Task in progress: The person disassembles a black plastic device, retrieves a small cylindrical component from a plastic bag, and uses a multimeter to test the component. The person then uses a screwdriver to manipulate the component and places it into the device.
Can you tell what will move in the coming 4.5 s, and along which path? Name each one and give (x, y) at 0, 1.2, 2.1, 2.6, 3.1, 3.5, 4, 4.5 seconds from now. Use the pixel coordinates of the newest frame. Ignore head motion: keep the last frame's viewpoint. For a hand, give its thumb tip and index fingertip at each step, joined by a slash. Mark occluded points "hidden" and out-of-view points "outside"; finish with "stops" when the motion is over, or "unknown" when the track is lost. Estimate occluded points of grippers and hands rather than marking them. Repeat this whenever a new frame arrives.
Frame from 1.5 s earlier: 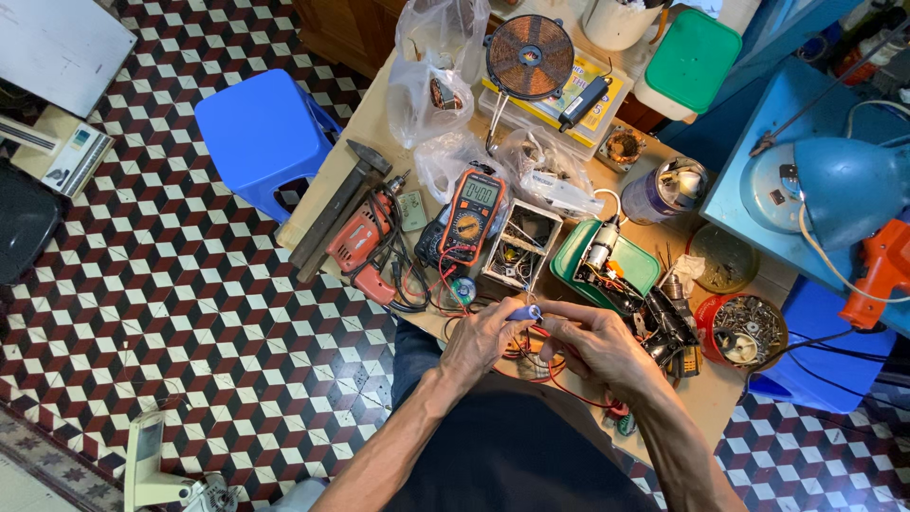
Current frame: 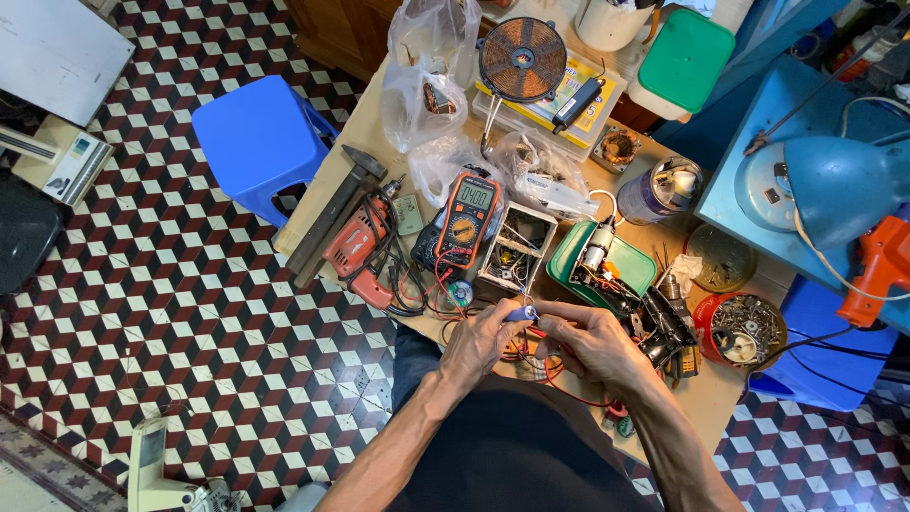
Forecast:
purple cylindrical battery: (522, 313) (466, 224) (569, 316) (565, 310) (590, 325) (628, 351) (642, 338) (660, 323)
opened black cordless screwdriver half with motor: (600, 270) (600, 270) (600, 270) (600, 270) (600, 270) (600, 270) (617, 300) (614, 294)
red multimeter probe: (537, 333) (524, 300) (534, 292) stops
black multimeter probe: (545, 321) (515, 286) (506, 285) stops
left hand: (518, 324)/(522, 313) (478, 239)/(469, 242) (576, 319)/(569, 300) (572, 319)/(568, 302) (592, 319)/(581, 317) (594, 310)/(589, 292) (592, 313)/(635, 277) (591, 308)/(616, 278)
right hand: (548, 318)/(531, 304) (507, 312)/(517, 298) (592, 377)/(581, 369) (615, 380)/(603, 370) (610, 340)/(602, 330) (629, 360)/(621, 353) (633, 337)/(630, 337) (651, 323)/(646, 324)

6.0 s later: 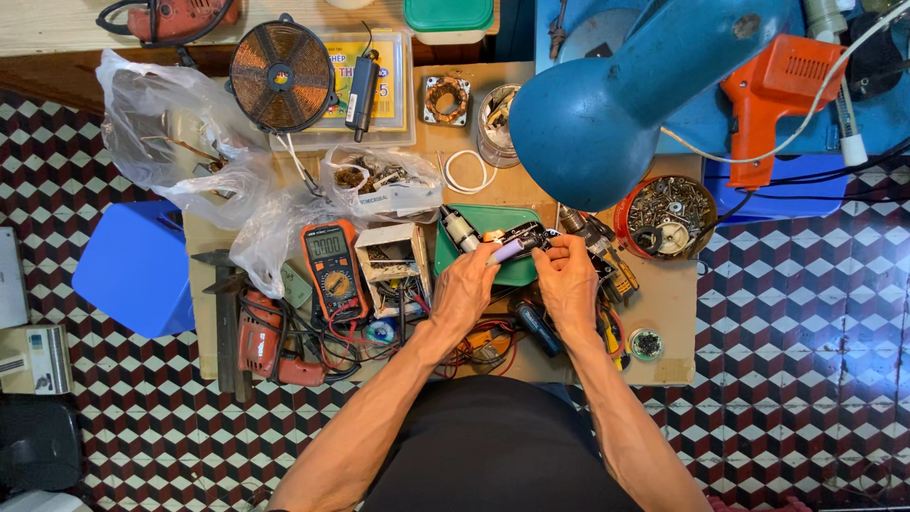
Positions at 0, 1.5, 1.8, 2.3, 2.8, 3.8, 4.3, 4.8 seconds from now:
purple cylindrical battery: (506, 252) (510, 254) (510, 254) (513, 254) (523, 252) (509, 252) (520, 238) (527, 238)
left hand: (495, 267)/(494, 246) (497, 270)/(503, 249) (497, 270)/(503, 249) (501, 269)/(505, 249) (518, 262)/(524, 242) (513, 259)/(509, 244) (518, 243)/(517, 225) (522, 246)/(528, 226)
right hand: (536, 252)/(551, 247) (531, 248)/(537, 246) (539, 246)/(531, 235) (535, 247)/(530, 237) (543, 246)/(532, 240) (559, 249)/(551, 238) (536, 240)/(525, 228) (549, 233)/(540, 228)

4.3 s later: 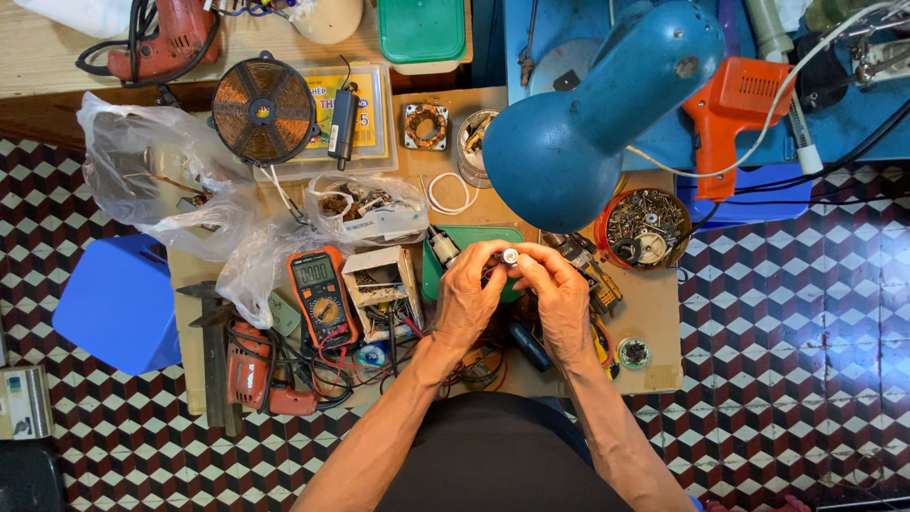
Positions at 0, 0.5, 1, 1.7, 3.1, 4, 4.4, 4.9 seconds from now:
purple cylindrical battery: (508, 257) (514, 257) (514, 261) (503, 273) (410, 363) (378, 346) (417, 312) (410, 333)
green-handled knife: hidden hidden hidden hidden (600, 389) (610, 370) stops
left hand: (506, 263)/(504, 245) (510, 265)/(514, 246) (527, 270)/(524, 249) (509, 265)/(495, 242) (404, 355)/(388, 349) (371, 337)/(371, 325) (420, 308)/(417, 294) (416, 327)/(414, 315)
right hand: (523, 259)/(512, 248) (535, 252)/(527, 248) (535, 261)/(521, 251) (523, 277)/(505, 269) (605, 291)/(590, 293) (605, 332)/(582, 345) (621, 381)/(623, 372) (622, 362)/(624, 365)

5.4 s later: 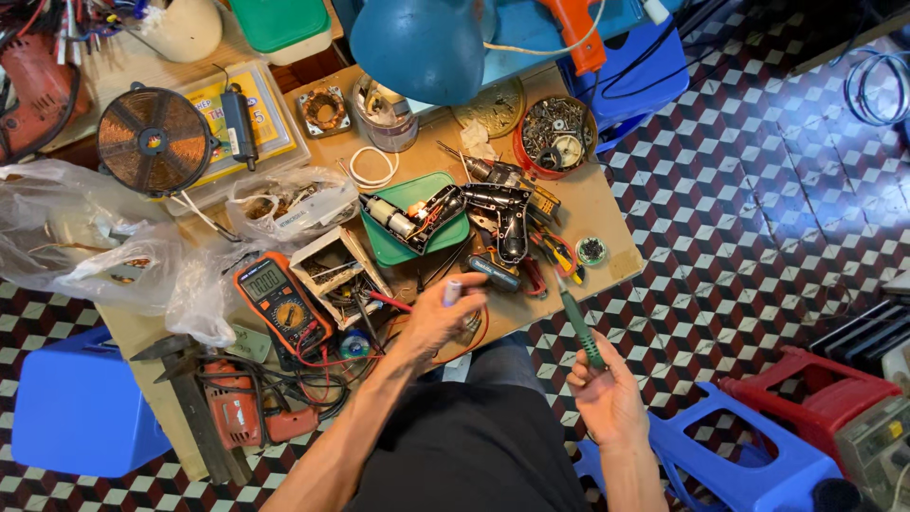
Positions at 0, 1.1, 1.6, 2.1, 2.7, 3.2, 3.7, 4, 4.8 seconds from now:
purple cylindrical battery: (452, 293) (441, 213) (443, 206) (443, 209) (448, 210) (451, 212) (456, 216) (456, 217) (462, 226)
green-handled knife: (580, 327) (571, 181) (540, 185) (538, 197) (533, 210) (519, 225) (537, 215) (542, 202) (536, 220)
left hand: (480, 298)/(480, 281) (456, 212)/(453, 210) (453, 206)/(448, 188) (446, 210)/(442, 187) (451, 215)/(445, 192) (453, 216)/(446, 192) (457, 223)/(454, 199) (456, 222)/(454, 200) (466, 229)/(463, 213)
right hand: (605, 348)/(590, 335) (498, 197)/(485, 190) (468, 203)/(461, 193) (462, 210)/(459, 202) (464, 210)/(460, 204) (463, 222)/(453, 207) (473, 222)/(466, 217) (473, 212)/(470, 209) (487, 233)/(473, 221)

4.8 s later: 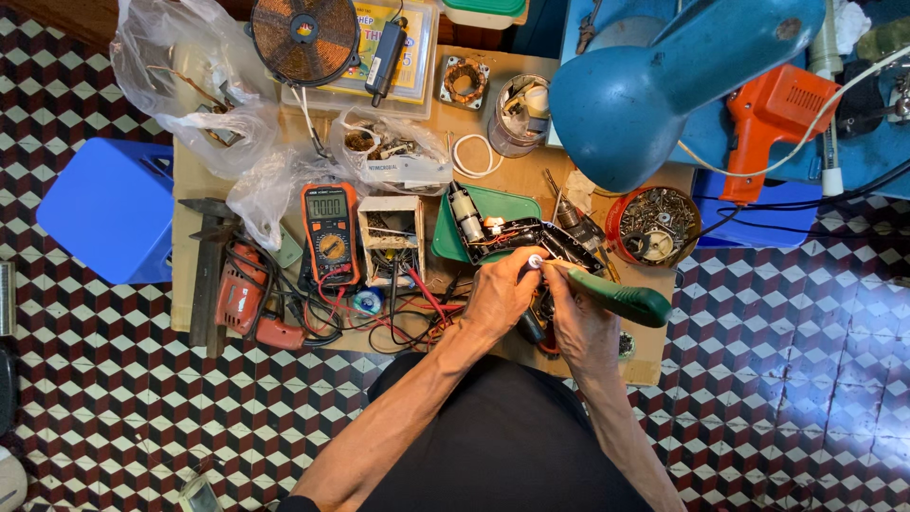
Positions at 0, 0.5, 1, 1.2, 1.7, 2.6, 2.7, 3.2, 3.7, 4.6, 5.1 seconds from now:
green-handled knife: (609, 294) (609, 295) (611, 302) (609, 302) (618, 290) (618, 281) (613, 282) (614, 281) (619, 278) (609, 292) (612, 271)
right hand: (555, 282)/(547, 264) (555, 279)/(548, 264) (553, 288)/(550, 264) (554, 286)/(549, 263) (556, 277)/(552, 267) (553, 270)/(546, 262) (551, 271)/(546, 258) (548, 273)/(544, 263) (552, 263)/(547, 257) (539, 284)/(537, 262) (546, 264)/(541, 258)

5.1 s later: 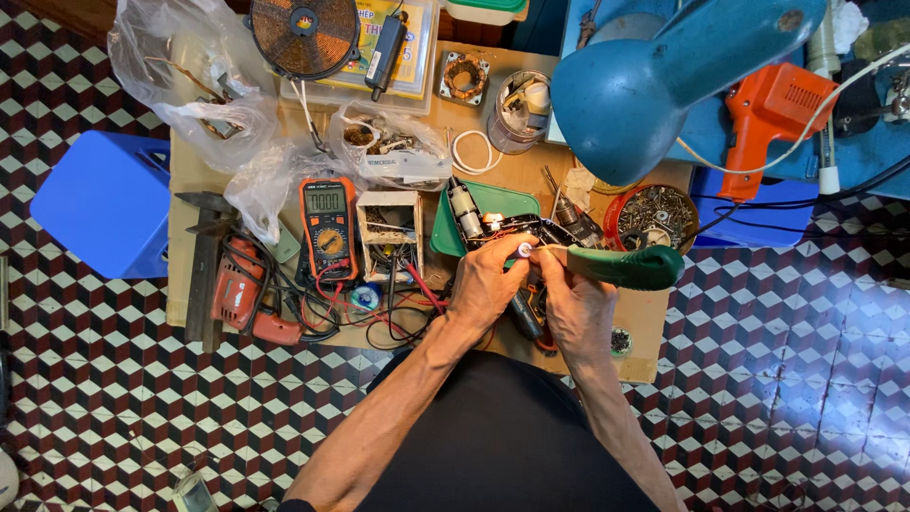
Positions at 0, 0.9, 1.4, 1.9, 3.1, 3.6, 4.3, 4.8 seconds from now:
purple cylindrical battery: (523, 250) (527, 249) (527, 252) (526, 256) (510, 237) (515, 238) (516, 243) (516, 247)
green-handled knife: (611, 265) (617, 277) (614, 278) (600, 293) (632, 258) (625, 265) (590, 280) (607, 277)
left hand: (525, 259)/(530, 236) (531, 257)/(536, 237) (533, 257)/(537, 239) (530, 264)/(535, 247) (509, 247)/(506, 229) (518, 253)/(521, 220) (518, 250)/(510, 237) (521, 251)/(511, 240)
right hand: (547, 258)/(541, 251) (546, 264)/(542, 253) (548, 258)/(542, 251) (551, 290)/(550, 258) (554, 234)/(539, 224) (545, 249)/(537, 238) (544, 276)/(543, 244) (538, 260)/(535, 246)

